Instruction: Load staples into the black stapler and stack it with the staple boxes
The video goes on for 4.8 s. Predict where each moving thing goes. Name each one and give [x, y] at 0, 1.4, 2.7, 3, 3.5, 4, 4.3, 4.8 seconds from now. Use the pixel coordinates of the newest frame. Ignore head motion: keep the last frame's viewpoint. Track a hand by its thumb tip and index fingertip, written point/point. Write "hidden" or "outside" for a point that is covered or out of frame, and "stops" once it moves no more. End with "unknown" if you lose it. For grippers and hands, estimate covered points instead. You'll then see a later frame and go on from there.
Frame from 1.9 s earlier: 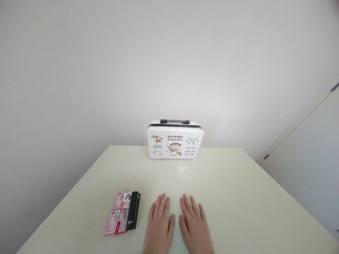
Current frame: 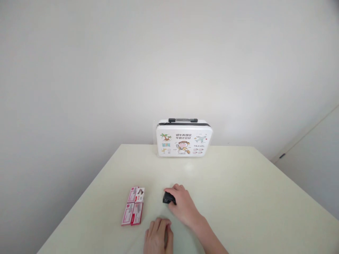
black stapler: [172, 198] [187, 194] [187, 194] [187, 194] [187, 193] [195, 206] stops
red and white staple box: [137, 213] [171, 222] [186, 215] [194, 215] [187, 218] [190, 227] stops
left hand: [167, 227]/[171, 224] [172, 231]/[175, 213] [179, 225]/[180, 207] [176, 214]/[177, 209] [173, 204]/[172, 195] [180, 215]/[180, 206] stops
right hand: [174, 203]/[165, 191] [185, 216]/[183, 223] [197, 211]/[195, 213] [202, 222]/[195, 211] [188, 217]/[184, 217] [182, 210]/[182, 214] [184, 211]/[185, 209] [205, 205]/[203, 206]

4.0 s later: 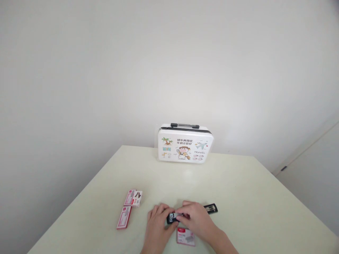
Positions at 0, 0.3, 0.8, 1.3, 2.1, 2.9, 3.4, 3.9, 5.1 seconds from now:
black stapler: [192, 214] [192, 214] [191, 212] [180, 215] [188, 214] [182, 215] [183, 214] [183, 214] [182, 217]
red and white staple box: [186, 236] [186, 236] [186, 236] [186, 236] [171, 220] [175, 222] stops
pink-bordered staple box: [124, 217] [124, 217] [124, 217] [124, 217] [124, 217] [126, 215] [148, 239] [174, 221] [174, 224]
pink-bordered staple box: [130, 198] [130, 198] [130, 198] [130, 198] [130, 198] [130, 198] [130, 198] [130, 198] [152, 230]
left hand: [176, 222]/[176, 213] [176, 222]/[177, 214] [176, 222]/[178, 214] [173, 222]/[172, 202] [163, 233]/[172, 204] [135, 218]/[129, 205] outside/[153, 224] [181, 240]/[178, 216] [149, 240]/[153, 216]
right hand: [178, 218]/[178, 222] [181, 218]/[182, 217] [203, 214]/[200, 215] [192, 220]/[187, 212] [188, 216]/[187, 207] [183, 218]/[181, 208] stops

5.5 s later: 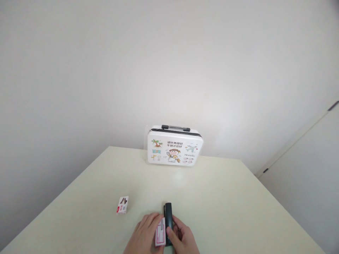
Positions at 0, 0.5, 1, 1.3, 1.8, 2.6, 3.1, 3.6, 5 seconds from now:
black stapler: [168, 223] [168, 224] [169, 224] [168, 224] [167, 224] [214, 210] [218, 210] stops
pink-bordered staple box: [160, 231] [159, 232] [159, 232] [159, 232] [158, 232] [210, 216] stops
small white box with stapler picture: [122, 205] [122, 205] [151, 202] [160, 209] [158, 210] [204, 199] stops
left hand: [156, 245]/[166, 218] [150, 230]/[149, 205] [150, 202]/[149, 205] [156, 210]/[159, 213] [156, 226]/[162, 218] [207, 214]/[205, 214] [169, 202]/[172, 201] [157, 229]/[161, 210] unknown
right hand: [168, 228]/[167, 215] [172, 237]/[174, 216] outside/[173, 214] [164, 250]/[166, 215] [164, 247]/[164, 214] [216, 229]/[209, 213] [232, 228]/[230, 205] [169, 229]/[168, 208] [170, 228]/[168, 209]

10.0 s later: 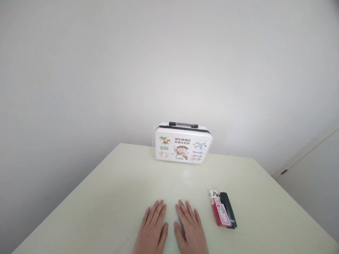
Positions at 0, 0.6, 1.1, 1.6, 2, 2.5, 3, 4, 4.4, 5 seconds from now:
black stapler: [228, 210] [228, 210] [228, 210] [228, 210] [228, 210] [228, 210] [228, 210] [196, 218] [188, 218] [192, 221]
pink-bordered staple box: [217, 216] [217, 216] [217, 216] [217, 216] [217, 216] [217, 216] [217, 216] hidden hidden [153, 196]
pink-bordered staple box: [223, 214] [223, 214] [223, 214] [223, 214] [223, 214] [223, 214] [223, 214] [189, 224] [172, 219] [149, 197]
small white box with stapler picture: [215, 197] [215, 197] [215, 197] [215, 197] [215, 197] [215, 197] [215, 197] [187, 201] [174, 201] [174, 201]
right hand: [178, 224]/[176, 205] [178, 224]/[175, 205] [178, 224]/[175, 205] [178, 224]/[176, 205] [179, 224]/[176, 205] [179, 225]/[176, 205] [179, 224]/[177, 205] [195, 210]/[192, 204] [187, 210]/[187, 206] [192, 213]/[192, 208]

